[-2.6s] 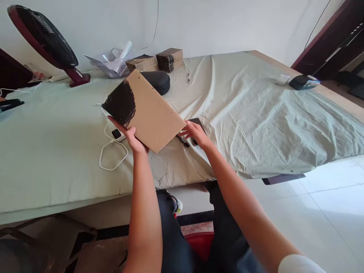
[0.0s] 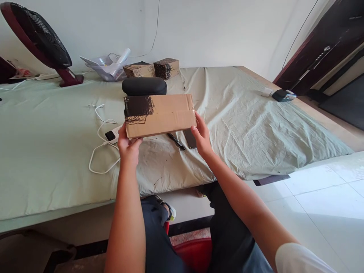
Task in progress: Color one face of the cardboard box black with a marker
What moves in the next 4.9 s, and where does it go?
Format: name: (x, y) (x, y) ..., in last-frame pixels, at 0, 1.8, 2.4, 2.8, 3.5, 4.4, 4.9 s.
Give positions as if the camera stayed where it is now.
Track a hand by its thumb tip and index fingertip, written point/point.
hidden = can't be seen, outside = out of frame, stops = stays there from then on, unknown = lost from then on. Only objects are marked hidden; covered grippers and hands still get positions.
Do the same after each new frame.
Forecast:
cardboard box with black-colored corner: (159, 115) (165, 112) (167, 116) (165, 119) (167, 119) (170, 123) (166, 118)
left hand: (144, 137)/(129, 122) (149, 135)/(137, 123) (145, 134)/(137, 132) (137, 134)/(146, 132) (161, 147)/(149, 131) (162, 149)/(148, 127) (150, 137)/(138, 118)

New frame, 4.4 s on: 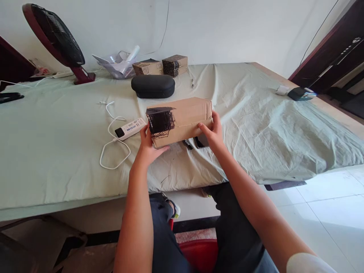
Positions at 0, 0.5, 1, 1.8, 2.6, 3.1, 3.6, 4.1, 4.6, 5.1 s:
cardboard box with black-colored corner: (179, 121) (175, 116) (174, 117) (162, 130) (151, 132) (155, 133) stops
black marker: (187, 144) (187, 144) hidden hidden (184, 136) (191, 136) (189, 128) (188, 130) (203, 151) (204, 148)
black marker cap: hidden hidden hidden hidden (180, 134) (193, 122) (187, 126) (184, 127) (190, 140) (189, 136)
left hand: (170, 148)/(156, 125) (159, 136)/(147, 116) (147, 133)/(138, 116) (143, 135)/(141, 113) (134, 138)/(120, 115) (141, 137)/(126, 113) (141, 136)/(126, 112) (142, 135)/(127, 112) (141, 136)/(124, 110) (141, 134)/(128, 112)
right hand: (199, 123)/(205, 111) (199, 124)/(202, 111) (199, 120)/(194, 117) (179, 149)/(177, 122) (186, 138)/(182, 136) (191, 121)/(189, 126) (186, 127)/(187, 132) (184, 131)/(184, 133) (191, 144)/(187, 128) (194, 140)/(186, 130)

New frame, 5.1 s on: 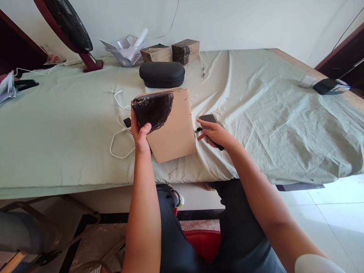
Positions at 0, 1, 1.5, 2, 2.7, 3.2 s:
black marker: (215, 143) (199, 141) (187, 143) (184, 145) (175, 152) (173, 154)
right hand: (204, 134)/(196, 123) (184, 129)/(183, 122) (172, 131)/(173, 132) (171, 134)/(174, 135) (163, 140)/(164, 143) (159, 141)/(158, 143)

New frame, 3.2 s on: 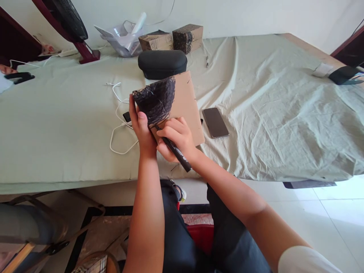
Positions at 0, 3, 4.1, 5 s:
black marker: (175, 151) (183, 142) (175, 140) (175, 140)
right hand: (160, 137)/(159, 139) (173, 130)/(173, 133) (168, 128)/(169, 133) (169, 130)/(165, 125)

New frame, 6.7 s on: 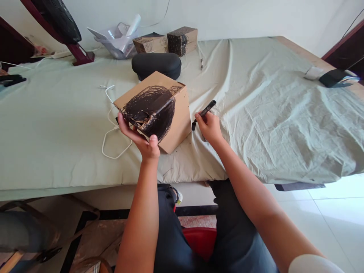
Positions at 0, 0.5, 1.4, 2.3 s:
black marker: (205, 111) (196, 115) (195, 115) (195, 122)
black marker cap: (193, 127) (193, 128) hidden (195, 134)
left hand: (157, 137)/(119, 111) (156, 137)/(119, 112) (155, 136)/(121, 111) (144, 128)/(111, 109)
right hand: (195, 115)/(197, 121) (191, 120)/(197, 126) (191, 121)/(192, 126) (203, 125)/(191, 114)

